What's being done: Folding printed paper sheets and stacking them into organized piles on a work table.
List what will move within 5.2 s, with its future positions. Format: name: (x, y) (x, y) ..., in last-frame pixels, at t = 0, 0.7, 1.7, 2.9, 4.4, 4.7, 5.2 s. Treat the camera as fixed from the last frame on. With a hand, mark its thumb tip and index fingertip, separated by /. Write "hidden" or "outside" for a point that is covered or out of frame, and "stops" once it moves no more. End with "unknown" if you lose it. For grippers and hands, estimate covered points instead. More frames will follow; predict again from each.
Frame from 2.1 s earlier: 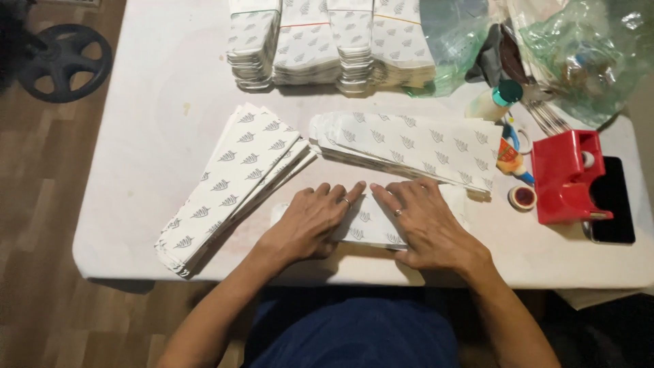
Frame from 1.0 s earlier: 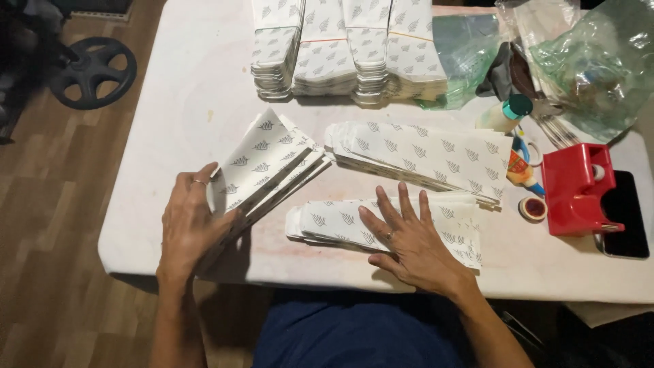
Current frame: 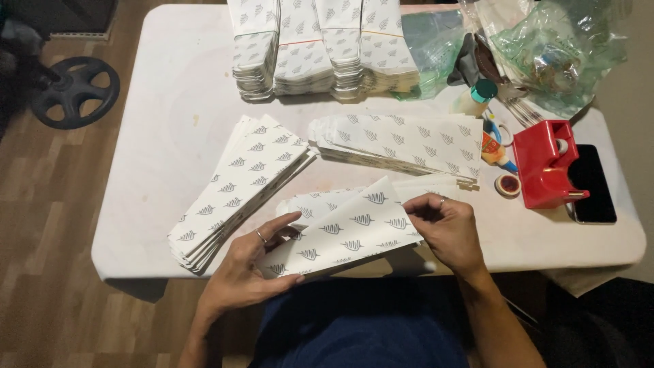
thin bunch of folded printed paper: (339, 231) (293, 251) (331, 256) (303, 257) (222, 257) (323, 258) (307, 259)
left hand: (303, 278)/(296, 214) (249, 298)/(240, 233) (284, 304)/(278, 238) (262, 301)/(252, 238) (194, 312)/(162, 248) (278, 302)/(269, 236) (268, 306)/(258, 242)
right hand: (403, 215)/(402, 211) (430, 214)/(438, 194) (400, 236)/(397, 225) (427, 217)/(434, 206) (476, 198)/(485, 188) (384, 249)/(387, 231) (424, 222)/(428, 211)

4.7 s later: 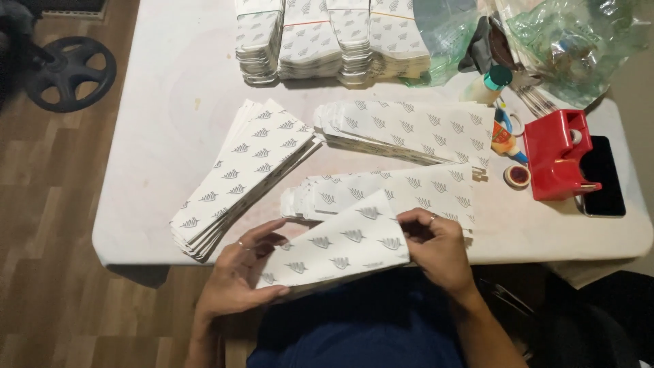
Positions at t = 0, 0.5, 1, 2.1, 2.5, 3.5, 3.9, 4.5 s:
thin bunch of folded printed paper: (332, 246) (317, 247) (299, 245) (274, 243) (345, 249) (340, 250) (342, 254) (291, 250)
left hand: (287, 289)/(278, 223) (276, 293)/(266, 229) (260, 291)/(245, 232) (237, 294)/(213, 232) (303, 293)/(293, 226) (297, 291)/(290, 227) (293, 293)/(284, 228) (246, 302)/(226, 233)
right hand: (393, 238)/(396, 220) (435, 211)/(439, 201) (464, 192)/(464, 194) (482, 185)/(484, 176) (413, 229)/(411, 215) (401, 226)/(401, 220) (423, 219)/(430, 207) (449, 192)/(442, 191)

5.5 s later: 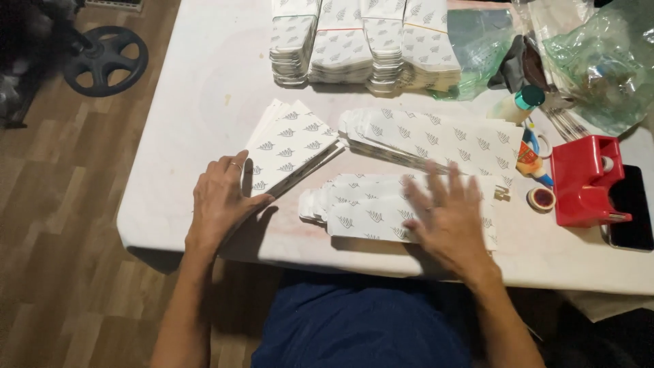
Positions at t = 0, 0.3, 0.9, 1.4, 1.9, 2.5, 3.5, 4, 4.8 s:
stack of leaf-printed paper sleeves: (393, 210) (393, 210) (393, 210) (393, 210) (393, 210) (393, 210) (393, 210) (393, 210) (407, 205)
thin bunch of folded printed paper: (278, 158) (276, 160) (324, 206) (360, 228) (284, 224) (351, 240) (331, 238) (358, 236) (235, 174)
left hand: (271, 198)/(244, 153) (264, 193)/(238, 149) (294, 244)/(286, 175) (324, 273)/(324, 200) (253, 273)/(240, 209) (315, 282)/(312, 216) (295, 278)/(289, 215) (318, 278)/(316, 212) (340, 238)/(317, 209)
right hand: (400, 217)/(402, 177) (388, 219)/(389, 184) (420, 196)/(417, 171) (430, 222)/(427, 203) (483, 210)/(484, 203) (417, 229)/(419, 220) (446, 211)/(439, 209) (430, 222)/(430, 212) (428, 200)/(433, 175)

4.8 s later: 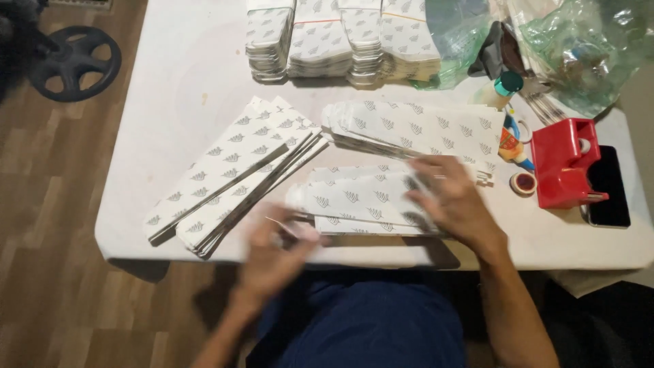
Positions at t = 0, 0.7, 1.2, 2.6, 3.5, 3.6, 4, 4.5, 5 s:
stack of leaf-printed paper sleeves: (378, 200) (400, 223) (395, 220) (408, 85) (466, 31) (455, 42) (452, 42) (454, 79) outside
left hand: (325, 237)/(300, 210) (383, 229)/(399, 230) (385, 230)/(393, 225) (418, 126)/(403, 148) (417, 136)/(398, 63) (421, 138)/(400, 65) (405, 138)/(401, 65) (427, 145)/(398, 64) (428, 154)/(397, 65)
right hand: (409, 192)/(412, 167) (383, 212)/(388, 190) (384, 216)/(390, 190) (403, 133)/(401, 114) (422, 147)/(462, 113) (416, 154)/(451, 122) (404, 178)/(430, 142) (409, 198)/(430, 151) (493, 190)/outside

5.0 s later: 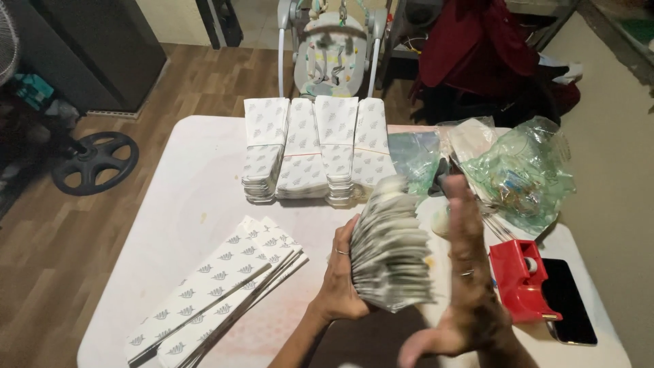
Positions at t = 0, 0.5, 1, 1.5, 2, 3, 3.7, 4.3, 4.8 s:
stack of leaf-printed paper sleeves: (391, 251) (396, 262) (400, 261) (402, 255) (393, 245) (384, 241) (382, 255) (402, 265) (374, 265)
left hand: (383, 289)/(355, 218) (394, 301)/(354, 223) (391, 287)/(363, 220) (396, 279)/(374, 209) (374, 281)/(374, 224) (380, 280)/(365, 226) (357, 279)/(363, 241) (383, 283)/(389, 245) (363, 264)/(362, 248)
right hand: (401, 364)/(458, 206) outside/(424, 205) (532, 317)/(467, 223) (460, 268)/(436, 200) (415, 275)/(415, 234) (372, 281)/(391, 257) (372, 274)/(385, 252) (409, 282)/(409, 271) (599, 164)/(586, 153)

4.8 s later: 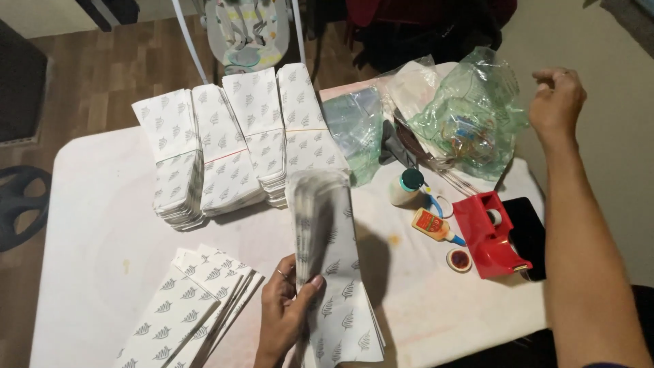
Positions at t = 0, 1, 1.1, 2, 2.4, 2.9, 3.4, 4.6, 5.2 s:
stack of leaf-printed paper sleeves: (332, 274) (319, 285) (320, 287) (322, 284) (321, 290) (320, 300) (318, 332) outside (340, 320)
green rubber band: hidden hidden hidden hidden (522, 89) (539, 89) (353, 228) (326, 333) (343, 311)
left hand: (320, 278)/(315, 256) (312, 299)/(310, 276) (312, 301)/(308, 277) (312, 298)/(310, 275) (313, 304)/(308, 279) (309, 310)/(294, 266) (319, 329)/(310, 277) outside/(322, 367) (326, 337)/(307, 323)
right hand: (549, 86)/(535, 76) (505, 96)/(509, 86) (506, 92)/(511, 87) (498, 111)/(499, 114) (523, 80)/(531, 77) (537, 90)/(539, 58) (341, 309)/(314, 277) (389, 299)/(360, 273) (370, 273)/(368, 279)

